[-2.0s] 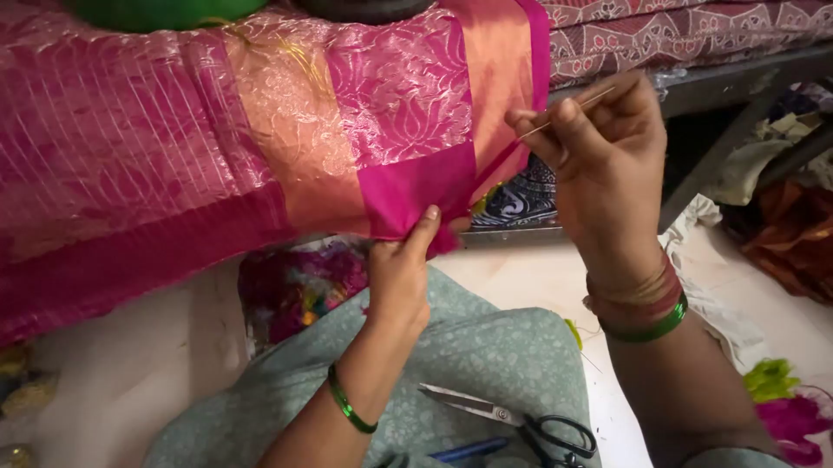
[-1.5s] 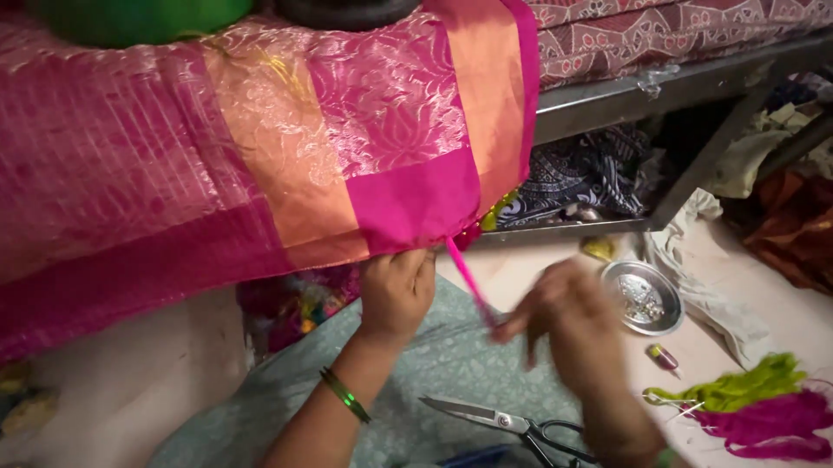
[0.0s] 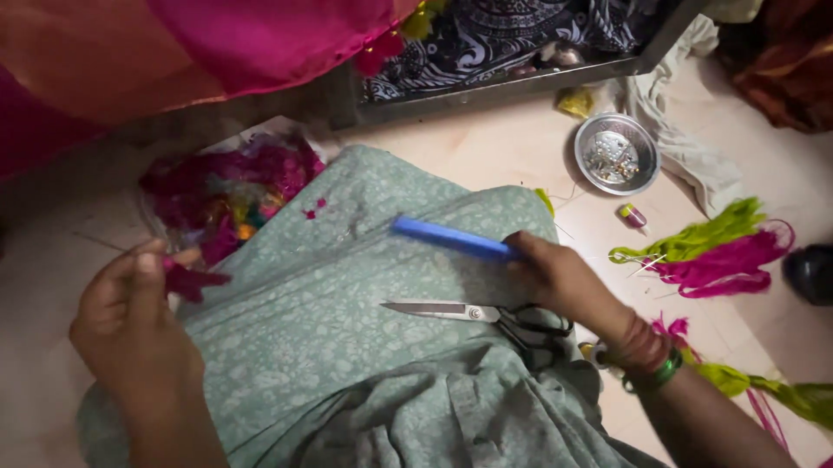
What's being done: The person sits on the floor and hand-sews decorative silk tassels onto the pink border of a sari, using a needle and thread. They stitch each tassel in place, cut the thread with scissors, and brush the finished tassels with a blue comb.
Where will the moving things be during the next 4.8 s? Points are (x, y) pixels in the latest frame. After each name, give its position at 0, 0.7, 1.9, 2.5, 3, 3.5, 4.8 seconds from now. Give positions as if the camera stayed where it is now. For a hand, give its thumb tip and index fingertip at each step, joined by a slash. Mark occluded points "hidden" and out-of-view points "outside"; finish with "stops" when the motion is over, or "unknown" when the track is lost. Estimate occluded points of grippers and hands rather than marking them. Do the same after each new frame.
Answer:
blue plastic comb: (462, 242) (390, 205) (470, 241) (505, 241) (579, 182) (461, 268) (396, 365)
pink silk thread bunch on a needle: (190, 278) (224, 298) (266, 285) (516, 238) (486, 248) (478, 249) (301, 246)
left hand: (150, 255)/(155, 247) (174, 286)/(178, 271) (248, 267)/(255, 263) (488, 268)/(486, 274) (449, 281)/(452, 283) (435, 288)/(437, 289) (394, 274)/(392, 265)
right hand: (511, 271)/(506, 249) (414, 214)/(410, 202) (538, 272)/(524, 259) (555, 277)/(559, 265) (569, 252)/(574, 248) (518, 308)/(510, 285) (519, 315)/(507, 288)

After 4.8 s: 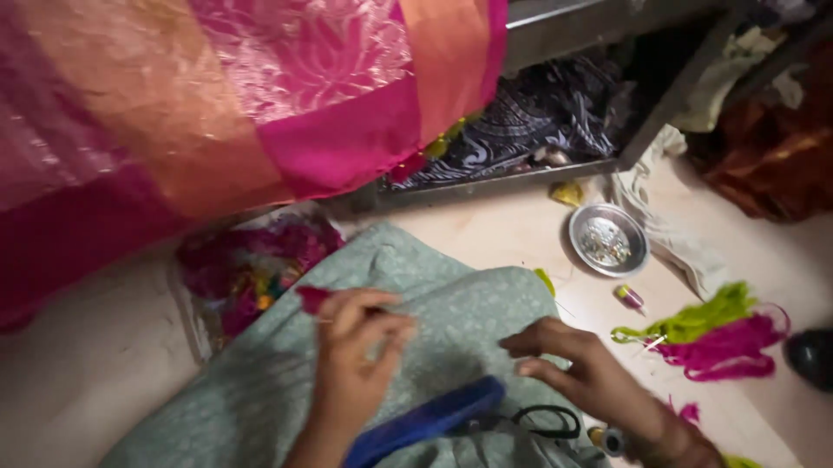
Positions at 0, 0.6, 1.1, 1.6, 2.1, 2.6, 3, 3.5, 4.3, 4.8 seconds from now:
pink silk thread bunch on a needle: (319, 300) (489, 295) (397, 252) (402, 249) (385, 245) (365, 241) (371, 229) (413, 124) (384, 219) (400, 230)
left hand: (402, 328)/(400, 320) (444, 347)/(440, 349) (376, 213)/(382, 203) (374, 210)/(379, 202) (383, 200)/(393, 201) (355, 191)/(383, 183) (356, 194)/(379, 177) (360, 186)/(375, 175) (376, 216)/(399, 215) (376, 204)/(378, 194)
right hand: (518, 372)/(505, 345) (567, 214)/(555, 215) (416, 211)/(409, 222) (403, 218)/(398, 224) (445, 171)/(451, 150) (409, 173)/(416, 161) (424, 133)/(427, 132) outside (460, 213)/(418, 228) (407, 200)/(390, 215)

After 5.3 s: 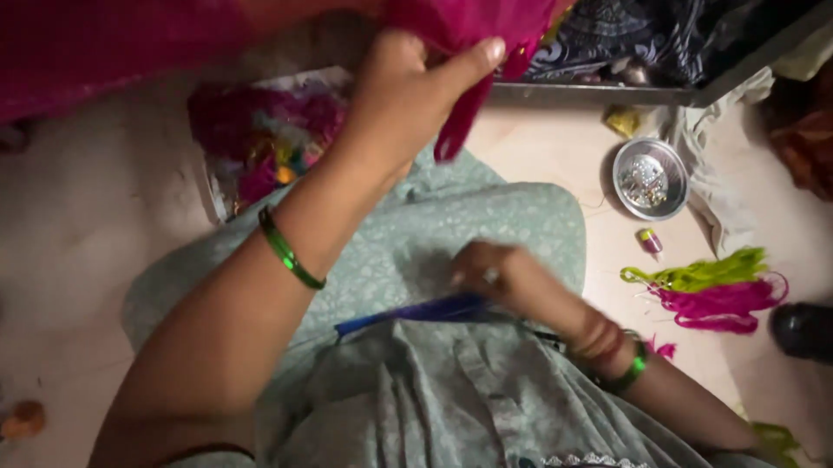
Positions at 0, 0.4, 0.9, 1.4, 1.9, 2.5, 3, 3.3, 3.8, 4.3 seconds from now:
blue plastic comb: (416, 313) (409, 309) (577, 134) (578, 83) (407, 293) (407, 283) stops
pink silk thread bunch on a needle: (462, 120) (465, 98) (459, 108) (441, 112) (476, 88) (475, 93) (503, 134) (494, 97) (482, 106) (470, 115)
left hand: (496, 49)/(496, 40) (489, 42)/(497, 62) (481, 55)/(488, 73) (472, 53)/(482, 78) (481, 87)/(492, 100) (474, 84)/(464, 78) (490, 77)/(504, 86) (499, 83)/(499, 79) (494, 74)/(481, 112) (487, 84)/(485, 111)
right hand: (466, 282)/(453, 270) (444, 325)/(432, 301) (578, 167)/(546, 129) (578, 93)/(558, 54) (464, 300)/(449, 272) (495, 67)/(469, 72) (556, 89)/(555, 80) outside outside outside

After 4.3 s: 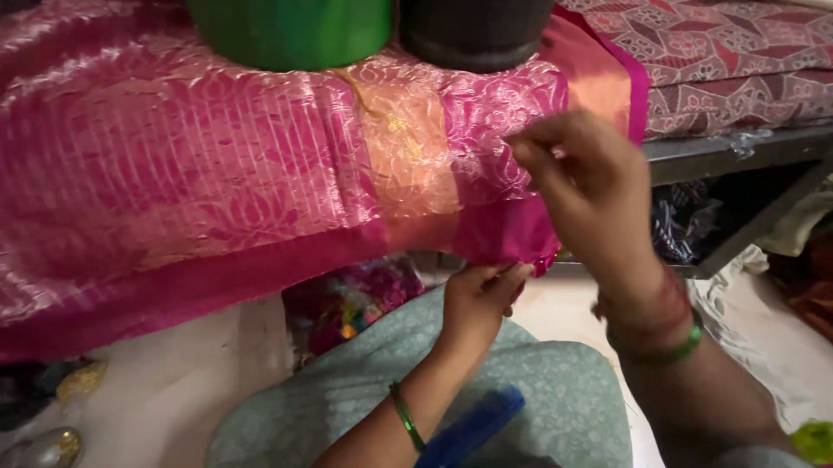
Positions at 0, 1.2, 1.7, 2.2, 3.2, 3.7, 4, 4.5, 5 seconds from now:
pink silk thread bunch on a needle: (517, 287) (504, 278) (514, 290) (513, 293) (505, 300) (502, 304) (506, 281) (503, 278) (500, 276)
thin gold thread strand: (510, 146) hidden (522, 306) (519, 320) (480, 265) (506, 275) (520, 281) (518, 278) (515, 275)
left hand: (527, 268)/(526, 284) (497, 266)/(507, 269) (503, 269)/(514, 272) (511, 272)/(522, 277) (488, 281)/(486, 270) (508, 283)/(509, 286) (505, 280)/(504, 279) (512, 275)/(509, 264) (498, 278)/(499, 273)
right hand: (520, 150)/(518, 141) (644, 316)/(641, 306) (538, 317)/(535, 302) (529, 325)/(546, 298) (489, 268)/(476, 255) (516, 292)/(513, 266) (563, 300)/(540, 285) (511, 253)/(504, 250) (552, 281)/(535, 275)

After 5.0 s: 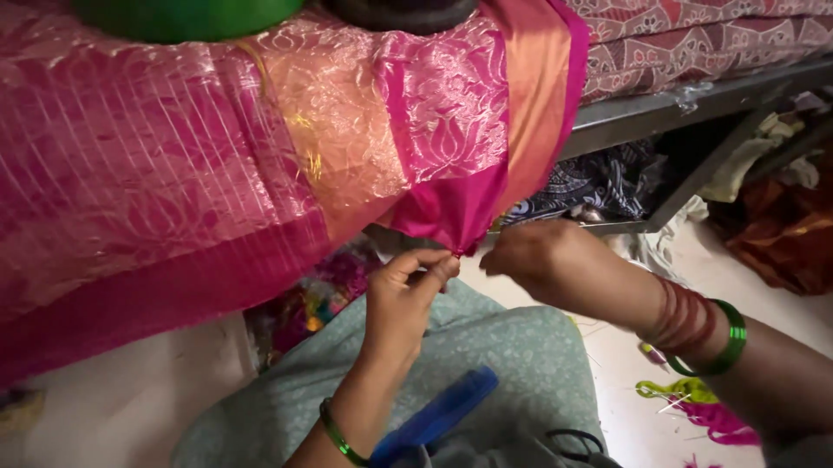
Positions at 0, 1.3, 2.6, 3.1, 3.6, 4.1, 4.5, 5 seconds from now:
pink silk thread bunch on a needle: (456, 261) (468, 272) (477, 257) (482, 258) (490, 259) (499, 260) stops
left hand: (453, 264)/(454, 258) (447, 248)/(443, 249) (480, 274)/(476, 267) (462, 273)/(459, 268) (486, 285)/(481, 279) (480, 278)/(503, 255) (464, 261)/(465, 252) (470, 249)/(465, 248)
right hand: (507, 263)/(489, 259) (480, 248)/(475, 251) (505, 253)/(500, 237) (490, 270)/(477, 249) (494, 237)/(497, 226) (496, 271)/(492, 266) (495, 264)/(496, 252) (515, 271)/(498, 255)

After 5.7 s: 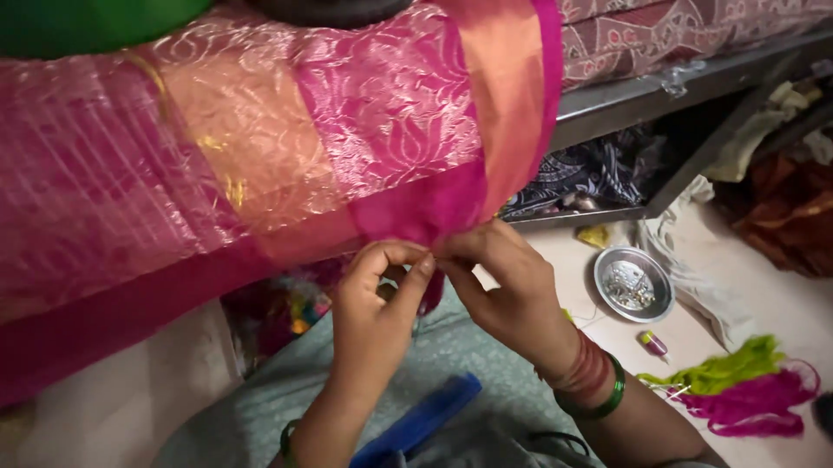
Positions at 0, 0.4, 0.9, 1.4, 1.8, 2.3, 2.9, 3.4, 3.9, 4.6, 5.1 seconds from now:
black-handled metal scissors: (552, 443) (552, 443) (552, 443) (552, 443) (549, 451) (546, 455) (573, 366) (534, 314) (584, 280) (512, 243) (507, 265)
pink silk thread bunch on a needle: (432, 289) (432, 289) (432, 289) (432, 289) (432, 289) (444, 262) (443, 261) (455, 267) (441, 241) (436, 268) (431, 289)
thin gold thread strand: (433, 255) (443, 257) (455, 260) (431, 251) (437, 251) (420, 257) (427, 247) (434, 257) hidden hidden hidden
left hand: (428, 261)/(423, 262) (439, 273)/(434, 263) (439, 266)/(433, 267) (410, 262)/(407, 263) (434, 276)/(429, 275) (412, 262)/(413, 262) (418, 253)/(416, 257) (422, 267)/(420, 271) (431, 229)/(436, 231) (437, 251)/(442, 253) (433, 269)/(441, 272)
right hand: (446, 262)/(443, 233) (455, 267)/(448, 252) (479, 260)/(480, 259) (470, 271)/(471, 270) (495, 375)/(482, 363) outside/(548, 459) (600, 414)/(596, 416) (577, 381)/(584, 368) (624, 350)/(628, 315) (556, 309)/(558, 247) (561, 320)/(572, 287)

